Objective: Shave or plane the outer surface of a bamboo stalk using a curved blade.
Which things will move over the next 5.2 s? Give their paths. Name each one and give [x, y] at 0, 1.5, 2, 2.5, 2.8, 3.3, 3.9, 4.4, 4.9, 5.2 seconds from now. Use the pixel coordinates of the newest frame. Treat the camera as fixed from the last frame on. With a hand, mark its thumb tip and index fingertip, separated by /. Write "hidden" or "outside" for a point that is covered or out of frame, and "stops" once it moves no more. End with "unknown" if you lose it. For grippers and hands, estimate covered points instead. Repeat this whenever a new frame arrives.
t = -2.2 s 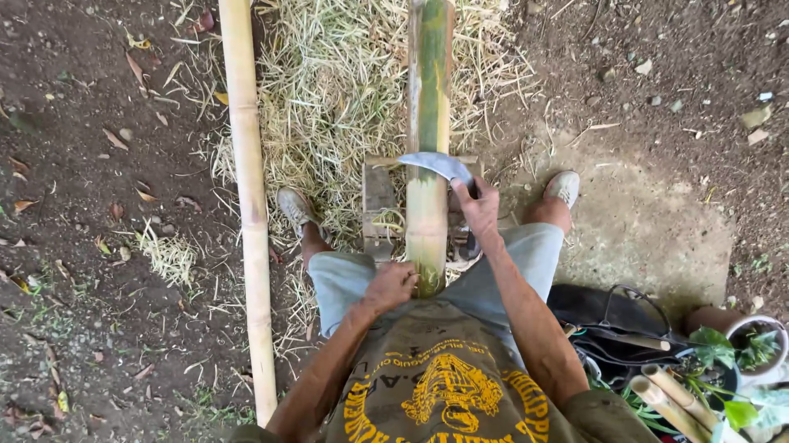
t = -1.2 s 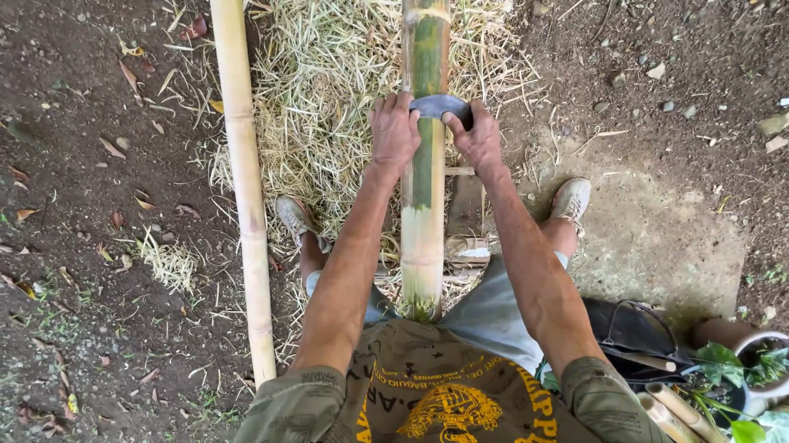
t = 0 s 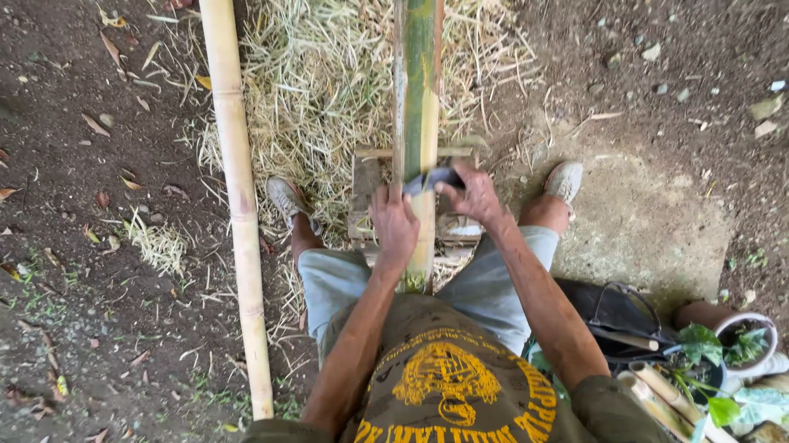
curved sickle blade: [436, 176] [433, 128] [431, 187] [439, 133] [436, 73] [435, 106] [429, 175] [436, 161] [436, 77] [440, 87]
left hand: [407, 196]/[402, 184] [401, 144]/[394, 136] [401, 210]/[393, 200] [409, 149]/[404, 140] [405, 85]/[401, 77] [403, 116]/[399, 111] [402, 188]/[395, 179] [402, 178]/[400, 169] [405, 85]/[402, 77] [410, 95]/[407, 87]
right hand: [434, 186]/[447, 175] [430, 139]/[448, 132] [430, 195]/[446, 183] [441, 145]/[461, 143] [435, 87]/[460, 90] [431, 119]/[454, 115] [431, 185]/[445, 176] [437, 176]/[450, 161] [447, 91]/[463, 94] [446, 98]/[465, 99]

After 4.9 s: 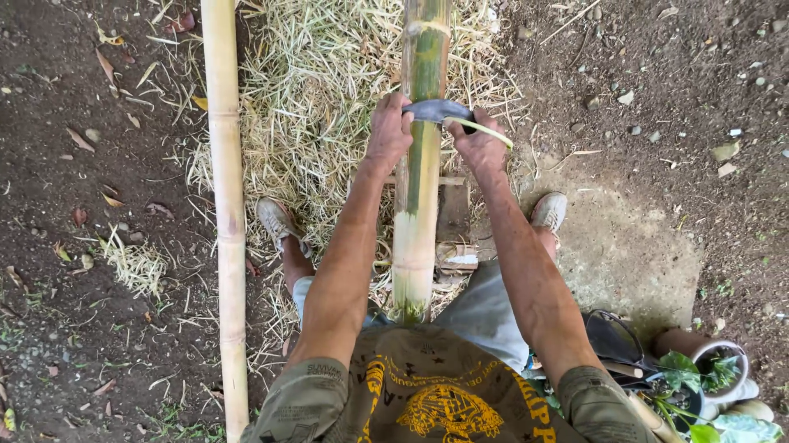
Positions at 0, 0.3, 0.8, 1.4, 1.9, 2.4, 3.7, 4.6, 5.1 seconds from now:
curved sickle blade: [441, 110] [445, 120] [440, 211] [440, 150] [440, 95] [437, 164] [437, 112] [439, 251] [440, 131]
left hand: [410, 115]/[407, 108] [415, 126]/[412, 118] [407, 218]/[404, 208] [404, 160]/[405, 156] [406, 99]/[402, 92] [406, 174]/[404, 167] [407, 116]/[400, 108] [406, 262]/[400, 253] [409, 140]/[407, 136]
right hand: [451, 123]/[467, 127] [451, 131]/[469, 133] [445, 217]/[459, 209] [447, 162]/[468, 163] [443, 108]/[466, 113] [443, 178]/[463, 173] [443, 125]/[467, 123] [445, 264]/[462, 252] [447, 143]/[466, 140]

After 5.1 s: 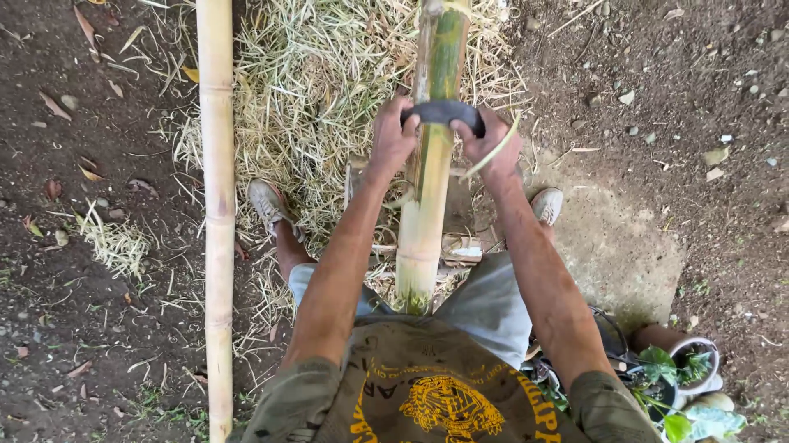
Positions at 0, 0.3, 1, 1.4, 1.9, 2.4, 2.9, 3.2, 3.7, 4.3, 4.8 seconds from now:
curved sickle blade: [448, 111] [445, 90] [438, 215] [444, 187] [445, 190] [484, 170] [472, 178] [460, 150] [458, 89] [459, 143] [451, 206]
left hand: [415, 119]/[414, 114] [414, 98]/[417, 90] [404, 222]/[399, 212] [413, 196]/[408, 189] [412, 196]/[407, 192] [439, 217]/[432, 197] [457, 234]/[423, 207] [431, 165]/[416, 143] [429, 92]/[425, 87] [430, 146]/[420, 129] [419, 221]/[410, 211]
right hand: [454, 122]/[472, 121] [451, 104]/[471, 99] [442, 226]/[462, 211] [446, 198]/[462, 188] [446, 199]/[465, 194] [495, 182]/[514, 199] [481, 188]/[500, 201] [465, 163]/[488, 175] [458, 101]/[483, 111] [456, 154]/[481, 160] [453, 218]/[475, 214]

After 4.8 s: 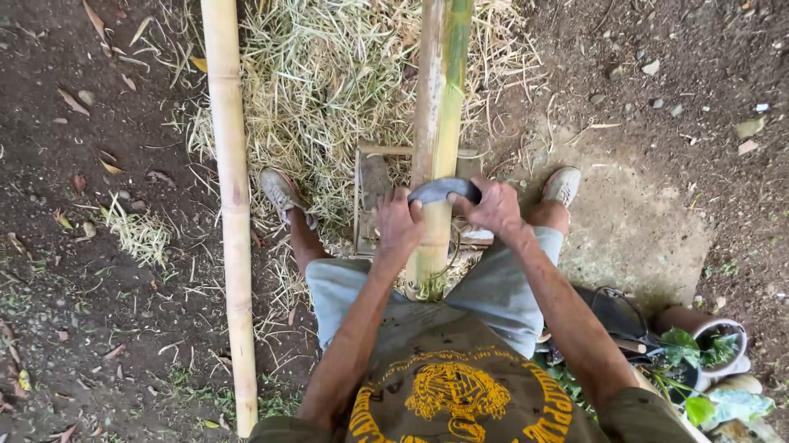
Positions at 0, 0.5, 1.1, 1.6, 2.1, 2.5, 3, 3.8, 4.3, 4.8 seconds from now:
curved sickle blade: [448, 187] [450, 64] [446, 116] [442, 215] [458, 122] [454, 66] [455, 118] [439, 202] [446, 91] [447, 77]
left hand: [416, 204]/[407, 194] [419, 76]/[416, 73] [415, 122]/[409, 111] [412, 227]/[407, 218] [424, 128]/[425, 121] [419, 71]/[422, 65] [419, 121]/[420, 116] [413, 204]/[405, 198] [415, 98]/[409, 101] [415, 83]/[408, 81]
right hand: [450, 199]/[472, 194] [454, 76]/[479, 77] [448, 128]/[471, 131] [447, 226]/[462, 209] [455, 133]/[481, 129] [448, 78]/[479, 75] [451, 127]/[473, 122] [445, 212]/[459, 201] [457, 102]/[477, 84] [459, 88]/[475, 76]

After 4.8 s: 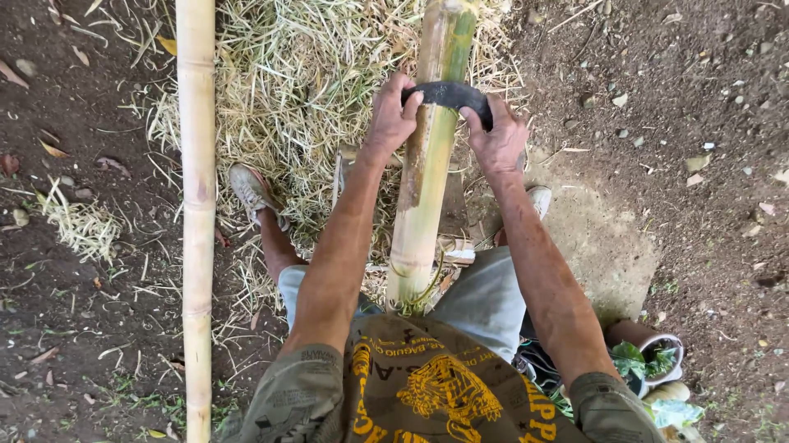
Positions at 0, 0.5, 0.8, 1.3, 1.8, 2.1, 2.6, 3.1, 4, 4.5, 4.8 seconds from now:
curved sickle blade: [452, 95] [450, 150] [447, 194] [438, 220] [461, 111] [461, 76] [454, 131] [444, 222] [462, 101] [459, 87] [453, 133]
left hand: [419, 96]/[412, 94] [417, 151]/[410, 148] [413, 189]/[405, 188] [405, 221]/[398, 215] [426, 111]/[429, 107] [427, 75]/[428, 71] [424, 129]/[421, 129] [413, 225]/[409, 219] [422, 110]/[421, 111] [423, 93]/[417, 97] [414, 140]/[412, 138]
right hand: [465, 109]/[481, 98] [461, 163]/[479, 156] [455, 208]/[475, 196] [448, 232]/[463, 223] [459, 126]/[488, 121] [458, 90]/[490, 88] [458, 141]/[482, 135] [446, 233]/[469, 220] [466, 112]/[496, 107] [465, 99]/[494, 97] [457, 146]/[489, 137]

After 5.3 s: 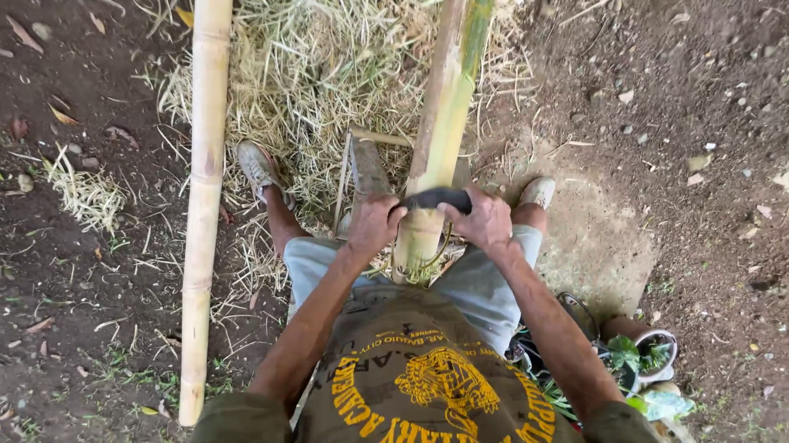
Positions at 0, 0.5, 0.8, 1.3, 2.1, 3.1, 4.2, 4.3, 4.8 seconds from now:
curved sickle blade: [440, 197] [454, 124] [466, 58] [460, 94] [465, 70] [452, 135] [451, 192] [457, 179] [481, 125]
left hand: [404, 212]/[396, 210] [416, 133]/[414, 136] [427, 67]/[425, 68] [421, 100]/[415, 103] [424, 77]/[425, 82] [415, 142]/[413, 140] [397, 204]/[383, 194] [404, 203]/[389, 187] [455, 188]/[411, 145]
right hand: [442, 206]/[467, 196] [458, 136]/[486, 133] [472, 68]/[502, 64] [463, 100]/[488, 98] [469, 83]/[498, 80] [458, 146]/[492, 126] [452, 206]/[476, 208] [460, 191]/[485, 195] [488, 140]/[508, 157]

